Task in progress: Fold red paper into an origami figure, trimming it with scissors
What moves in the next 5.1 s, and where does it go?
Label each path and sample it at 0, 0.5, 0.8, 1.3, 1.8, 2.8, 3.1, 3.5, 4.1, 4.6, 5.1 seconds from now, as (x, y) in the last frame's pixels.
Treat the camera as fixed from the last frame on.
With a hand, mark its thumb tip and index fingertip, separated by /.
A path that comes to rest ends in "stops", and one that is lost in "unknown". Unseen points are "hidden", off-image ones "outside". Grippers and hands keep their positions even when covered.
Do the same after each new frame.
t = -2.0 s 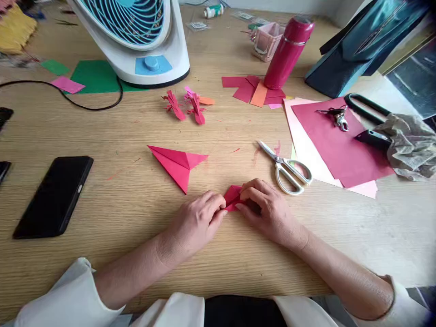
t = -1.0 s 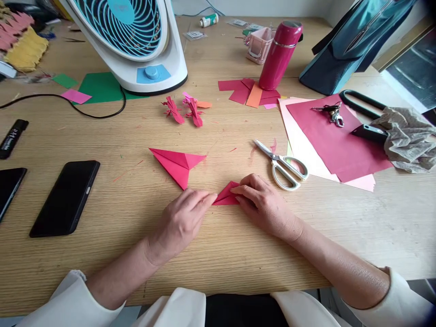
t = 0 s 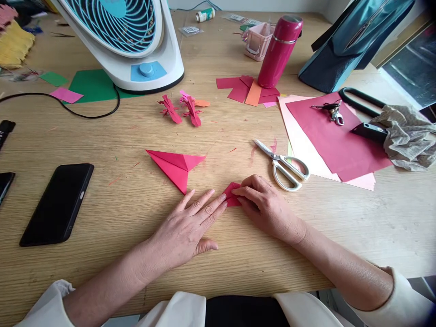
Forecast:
small red origami figure: (232, 194) (234, 193) (234, 193) (235, 193) (232, 193) (231, 198) (232, 197) (231, 197) (233, 193) (235, 186) (230, 176)
left hand: (221, 245)/(229, 205) (223, 246)/(229, 204) (222, 245)/(229, 204) (225, 243)/(231, 205) (232, 237)/(234, 202) (226, 232)/(229, 200) (227, 230)/(229, 199) (225, 229)/(230, 201) (227, 228)/(228, 198) (224, 219)/(228, 203) (228, 217)/(226, 186)
right hand: (240, 198)/(230, 193) (246, 222)/(228, 208) (246, 221)/(232, 203) (247, 222)/(237, 199) (242, 222)/(233, 197) (237, 217)/(233, 188) (238, 218)/(235, 187) (236, 219)/(234, 188) (237, 221)/(234, 189) (230, 217)/(220, 193) (231, 217)/(225, 185)

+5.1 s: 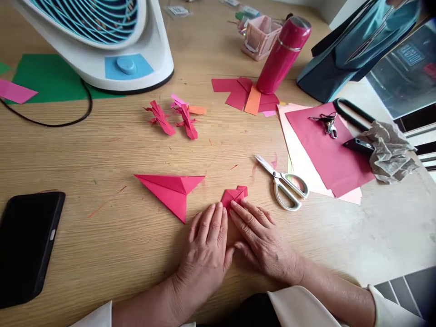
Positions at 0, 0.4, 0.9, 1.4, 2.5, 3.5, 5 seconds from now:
small red origami figure: (233, 198) (237, 198) (237, 199) (239, 200) (239, 196) (219, 185) (223, 208)
left hand: (233, 243)/(229, 210) (237, 245)/(230, 214) (236, 245)/(231, 215) (235, 241)/(231, 213) (239, 245)/(231, 210) (212, 222)/(216, 200) (211, 217)/(213, 221)
right hand: (236, 245)/(229, 211) (236, 246)/(230, 211) (235, 241)/(231, 209) (240, 238)/(234, 212) (241, 234)/(233, 207) (223, 207)/(215, 201) (225, 223)/(221, 216)

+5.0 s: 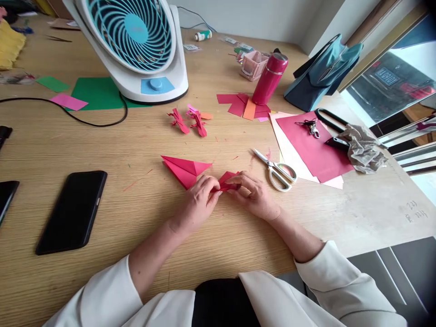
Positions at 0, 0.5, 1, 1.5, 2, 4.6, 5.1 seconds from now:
small red origami figure: (228, 182) (228, 177) (227, 182) (229, 184) (233, 186) (231, 179) (229, 168)
left hand: (219, 191)/(220, 193) (219, 189)/(211, 189) (223, 192)/(215, 200) (226, 197)/(218, 204) (230, 201)/(219, 209) unknown
right hand: (230, 191)/(226, 187) (230, 185)/(239, 163) (226, 198)/(229, 184) (230, 187)/(236, 193) (228, 191)/(236, 198) (232, 185)/(229, 201) (229, 179)/(225, 186)

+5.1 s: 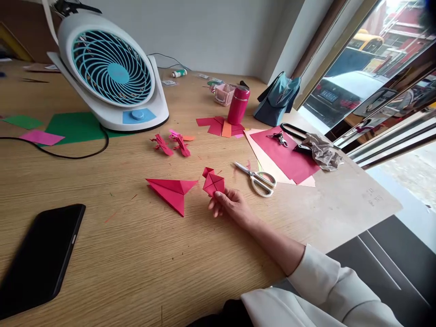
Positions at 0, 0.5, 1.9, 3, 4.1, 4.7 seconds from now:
small red origami figure: (213, 183) (208, 185) (196, 199) (208, 198) (218, 187) (212, 183)
right hand: (214, 192)/(212, 201) (209, 196)/(208, 204) (201, 227)/(212, 235) (215, 191)/(218, 200) (217, 190)/(217, 204) (210, 198)/(209, 209)

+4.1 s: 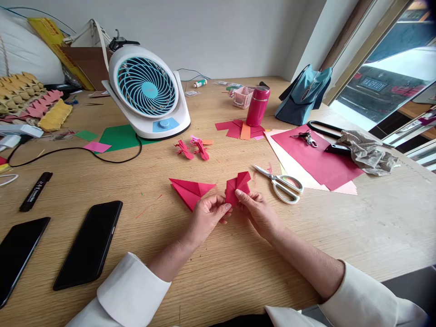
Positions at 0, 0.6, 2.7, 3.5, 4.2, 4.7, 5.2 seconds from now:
small red origami figure: (236, 189) (230, 185) (224, 174) stops
red folded paper triangle: (192, 192) (192, 192) (194, 199) (208, 207) (211, 206) (210, 206) (209, 218)
left hand: (234, 204)/(228, 208) (233, 202)/(229, 209) (185, 185)/(190, 183) (198, 192)/(202, 188) (203, 195)/(198, 186) (196, 192)/(195, 195) (200, 196)/(194, 206)
right hand: (236, 192)/(236, 207) (228, 200)/(227, 212) (203, 274)/(174, 266) (222, 199)/(227, 200) (225, 198)/(229, 193) (225, 197)/(231, 193) (227, 210)/(217, 203)

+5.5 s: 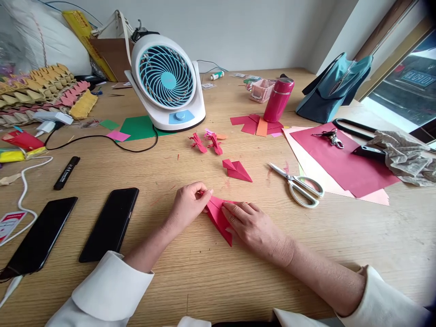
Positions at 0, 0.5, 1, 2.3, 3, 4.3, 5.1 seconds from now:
red folded paper triangle: (219, 215) (222, 214) (229, 216) (237, 221) (235, 219) (238, 218) (231, 218)
left hand: (213, 192)/(206, 202) (208, 186)/(210, 199) (226, 223)/(238, 214) (241, 244)/(237, 209) (238, 243)/(237, 207) (250, 267)/(238, 213) (75, 224)/(87, 216)
right hand: (228, 226)/(220, 213) (235, 227)/(232, 213) (236, 224)/(237, 222) (245, 229)/(243, 207) (240, 239)/(239, 208) (252, 205)/(254, 201) (126, 255)/(138, 218)

